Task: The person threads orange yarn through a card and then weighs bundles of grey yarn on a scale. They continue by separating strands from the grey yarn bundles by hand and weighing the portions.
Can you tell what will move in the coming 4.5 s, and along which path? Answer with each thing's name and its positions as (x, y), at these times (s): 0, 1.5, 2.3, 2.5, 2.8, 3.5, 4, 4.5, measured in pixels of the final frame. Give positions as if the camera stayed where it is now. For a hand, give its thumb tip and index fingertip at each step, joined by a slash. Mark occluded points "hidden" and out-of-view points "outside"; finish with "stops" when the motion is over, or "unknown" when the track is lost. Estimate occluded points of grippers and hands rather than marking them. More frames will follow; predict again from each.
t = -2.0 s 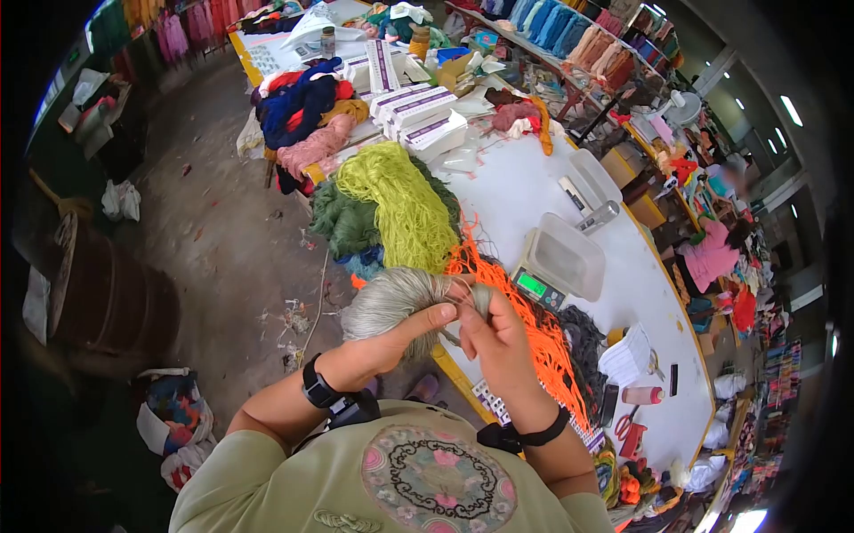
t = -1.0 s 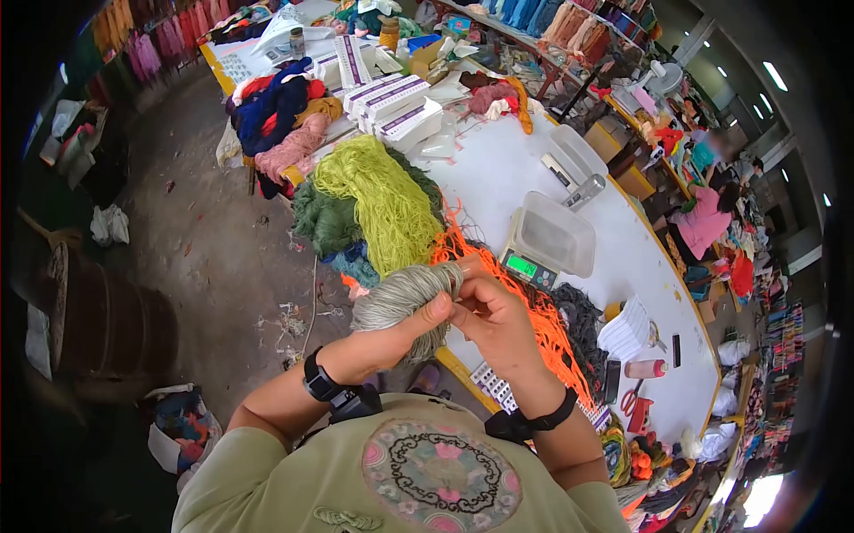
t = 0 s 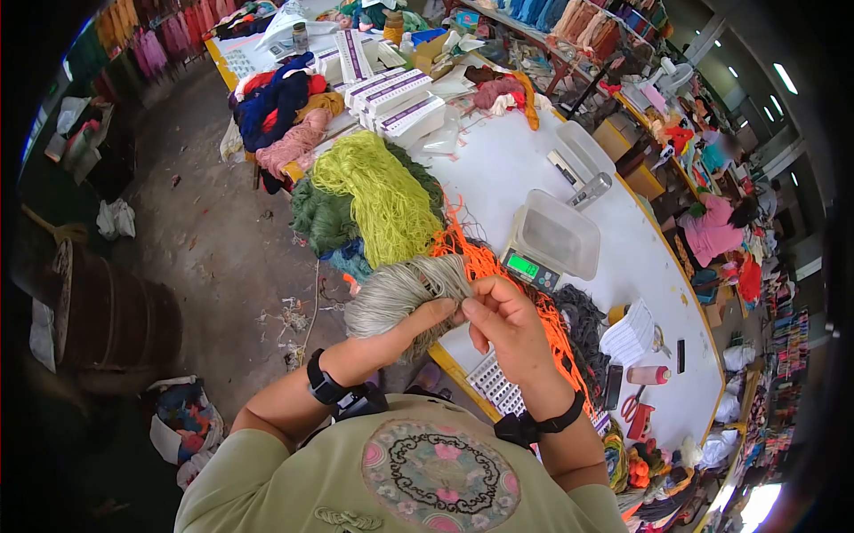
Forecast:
large grey yarn bundle: (403, 293) (323, 292) (287, 252) (312, 278) (406, 298) (480, 286) (465, 284) (466, 283)
small grey yarn portion: hidden (540, 329) (633, 257) (648, 209) (564, 236) stops
left hand: (454, 301)/(465, 294) (229, 232)/(234, 232) (243, 207)/(258, 180) (259, 252)/(279, 241) (358, 283)/(377, 294) (522, 286)/(529, 272) (503, 272)/(515, 266) (511, 281)/(511, 269)
right hand: (468, 304)/(467, 303) (603, 321)/(601, 329) (722, 250)/(715, 244) (734, 200)/(725, 191) (594, 232)/(595, 235) (515, 294)/(512, 283) (508, 291)/(508, 287) (520, 281)/(521, 281)

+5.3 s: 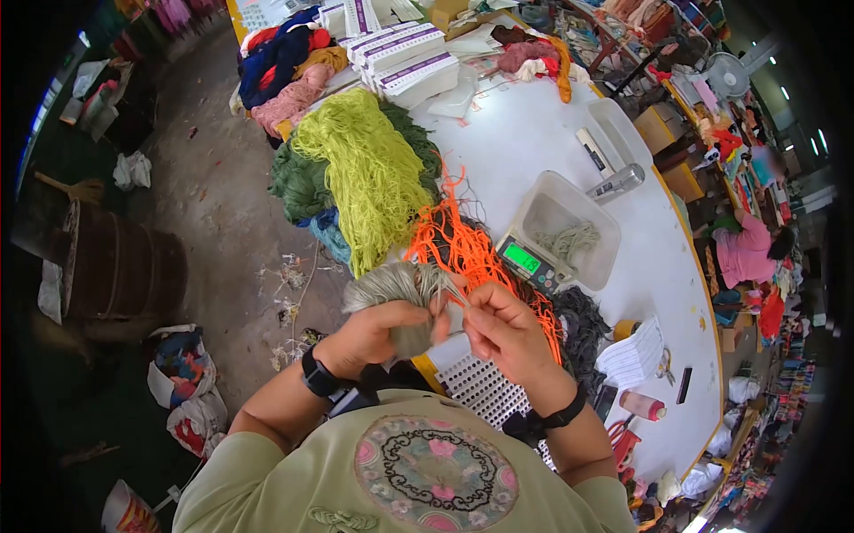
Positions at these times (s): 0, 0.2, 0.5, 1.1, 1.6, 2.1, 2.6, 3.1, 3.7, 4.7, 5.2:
large grey yarn bundle: (394, 290) (369, 315) (300, 325) (291, 322) (317, 317) (276, 326) (227, 322) (253, 316) (277, 308) (176, 233) (194, 240)
small grey yarn portion: (571, 241) (571, 241) (571, 241) (571, 241) (562, 240) (343, 316) hidden hidden hidden hidden hidden
small grey yarn portion: hidden hidden hidden hidden hidden hidden hidden hidden hidden (535, 360) (661, 276)
left hand: (426, 309)/(451, 307) (374, 341)/(385, 350) (277, 312)/(282, 322) (280, 298)/(285, 308) (312, 301)/(331, 305) (271, 321)/(342, 346) (212, 319)/(311, 311) (277, 337)/(330, 307) (325, 339)/(346, 314) (111, 180)/(116, 178) (136, 219)/(160, 185)
right hand: (486, 303)/(480, 304) (601, 235)/(592, 232) (701, 195)/(697, 194) (564, 295)/(570, 282) (520, 268)/(522, 265) (369, 324)/(372, 331) (335, 349)/(343, 329) (320, 349)/(326, 347) (344, 339)/(344, 337) (662, 386)/(655, 392) (789, 305)/(783, 295)

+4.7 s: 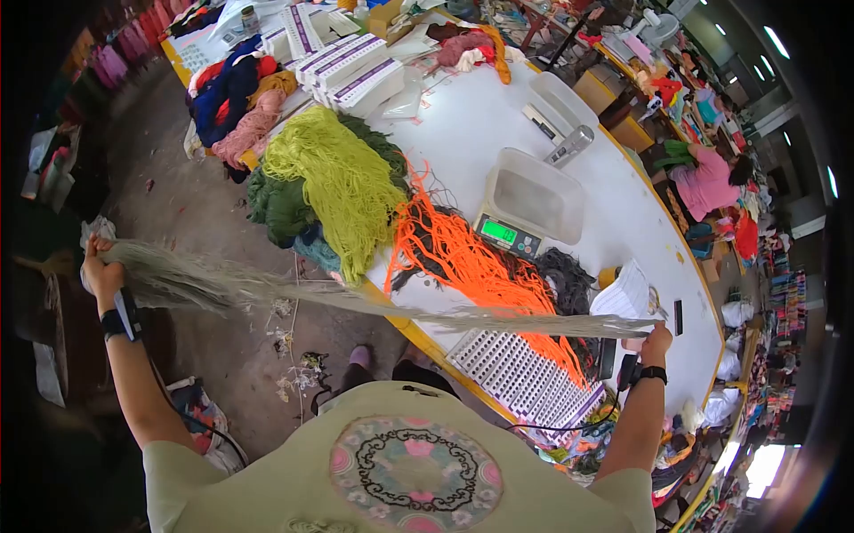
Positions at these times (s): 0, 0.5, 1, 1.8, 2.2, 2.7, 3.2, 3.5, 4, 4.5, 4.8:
large grey yarn bundle: (167, 277) (211, 260) (359, 303) (390, 287) (377, 296) (363, 283) (298, 312) (277, 329) (282, 337) (270, 356) (290, 346)
small grey yarn portion: (534, 322) (628, 207) (547, 206) (547, 206) (544, 206) (432, 251) (379, 277) (370, 293) (377, 308) (434, 284) hidden
left hand: (92, 236)/(97, 232) (149, 247)/(168, 210) (329, 286)/(345, 284) (420, 281)/(421, 291) (404, 278)/(411, 288) (415, 269)/(435, 266) (345, 290)/(373, 285) (331, 312)/(357, 310) (329, 322)/(359, 322) (264, 318)/(325, 357) (244, 320)/(330, 347)
right hand: (657, 316)/(653, 322) (745, 201)/(737, 195) (556, 213)/(558, 214) (540, 256)/(544, 239) (517, 236)/(520, 227) (431, 277)/(417, 264) (372, 306)/(361, 289) (358, 321)/(352, 307) (356, 338)/(350, 322) (431, 297)/(424, 305) (367, 346)/(369, 334)

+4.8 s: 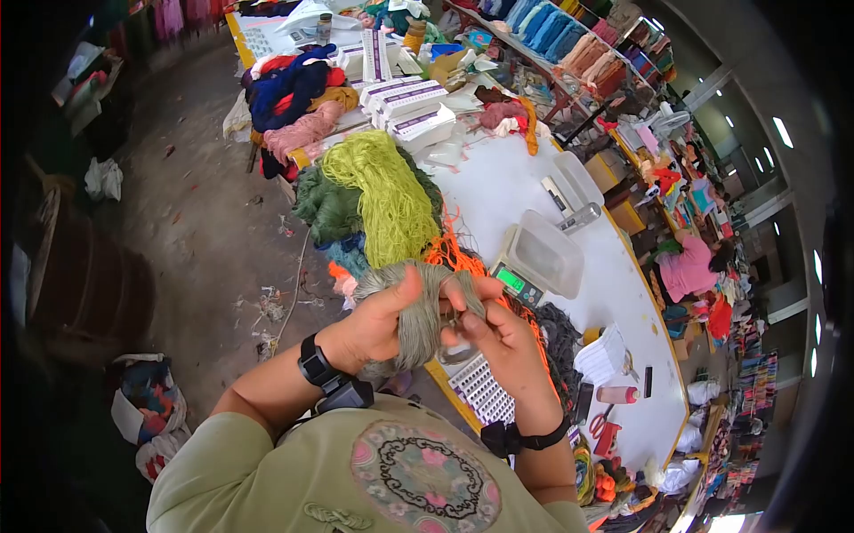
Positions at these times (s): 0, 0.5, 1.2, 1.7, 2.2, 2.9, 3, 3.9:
large grey yarn bundle: (411, 304) (431, 291) (435, 280) (311, 271) (216, 241) (419, 290) (437, 298) (460, 296)
small grey yarn portion: hidden hidden hidden (513, 348) (556, 358) (570, 244) (542, 251) (544, 253)
left hand: (407, 264)/(467, 302) (473, 281)/(500, 280) (478, 292)/(492, 289) (227, 180)/(244, 182) (176, 188)/(189, 185) (391, 263)/(404, 277) (420, 273)/(428, 288) (482, 293)/(483, 306)
right hand: (469, 318)/(468, 310) (472, 312)/(477, 304) (496, 302)/(488, 308) (587, 350)/(583, 359) (628, 341)/(627, 346) (624, 223)/(619, 226) (571, 255)/(572, 259) (548, 304)/(555, 291)

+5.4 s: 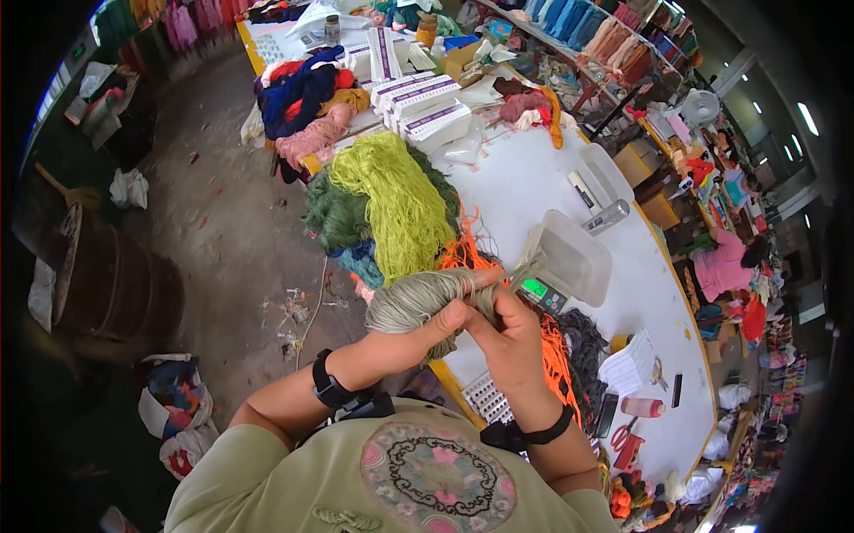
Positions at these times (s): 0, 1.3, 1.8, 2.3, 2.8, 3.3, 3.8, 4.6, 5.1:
large grey yarn bundle: (414, 301) (350, 310) (385, 304) (398, 304) (392, 322) (304, 269) (236, 240) (432, 324) (463, 316)
small grey yarn portion: hidden hidden hidden hidden (492, 329) (535, 358) (583, 381) (594, 265) (576, 268)
left hand: (470, 307)/(492, 276) (358, 287)/(446, 276) (420, 291)/(457, 294) (456, 322)/(469, 307) (414, 352)/(435, 352) (197, 179)/(210, 178) (171, 177)/(184, 169) (408, 305)/(412, 328) (485, 320)/(476, 341)
right hand: (462, 310)/(464, 302) (440, 322)/(446, 309) (462, 317)/(462, 317) (467, 319)/(466, 315) (533, 312)/(525, 326) (606, 361)/(601, 371) (652, 377)/(648, 381) (635, 250)/(632, 254) (564, 316)/(574, 302)

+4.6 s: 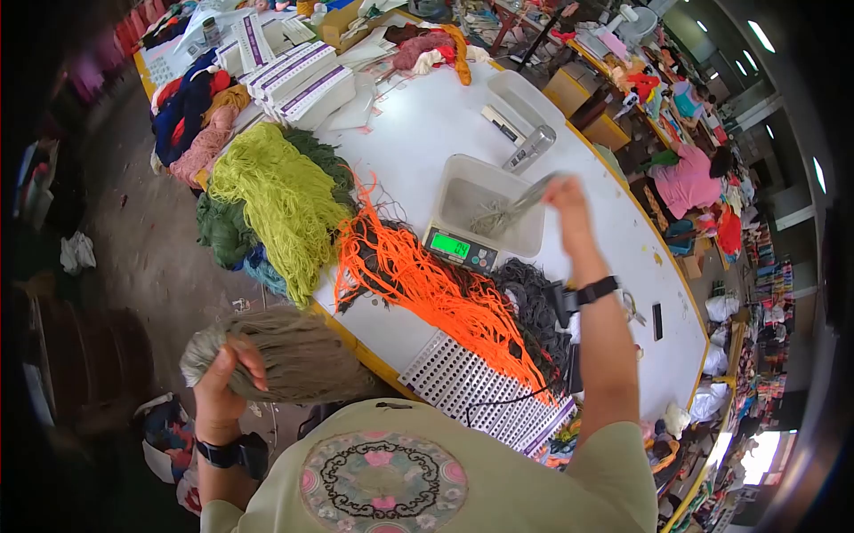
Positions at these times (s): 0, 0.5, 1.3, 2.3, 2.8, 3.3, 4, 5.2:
large grey yarn bundle: (260, 356) (291, 340) (295, 353) (210, 365) (171, 400) (172, 405) (174, 409) (158, 380)
small grey yarn portion: (507, 213) (494, 218) (494, 218) (279, 337) (239, 388) (246, 416) (307, 369) hidden
left hand: (220, 347)/(244, 364) (312, 342)/(324, 361) (315, 349)/(326, 369) (195, 366)/(278, 301) (190, 415)/(226, 376) (210, 422)/(229, 401) (197, 412)/(224, 427) (143, 358)/(191, 373)
right hand: (556, 185)/(555, 191) (488, 279)/(496, 260) (489, 274)/(493, 253) (263, 359)/(267, 345) (233, 397)/(235, 385) (230, 427)/(232, 415) (326, 367)/(320, 381) (269, 361)/(263, 349)

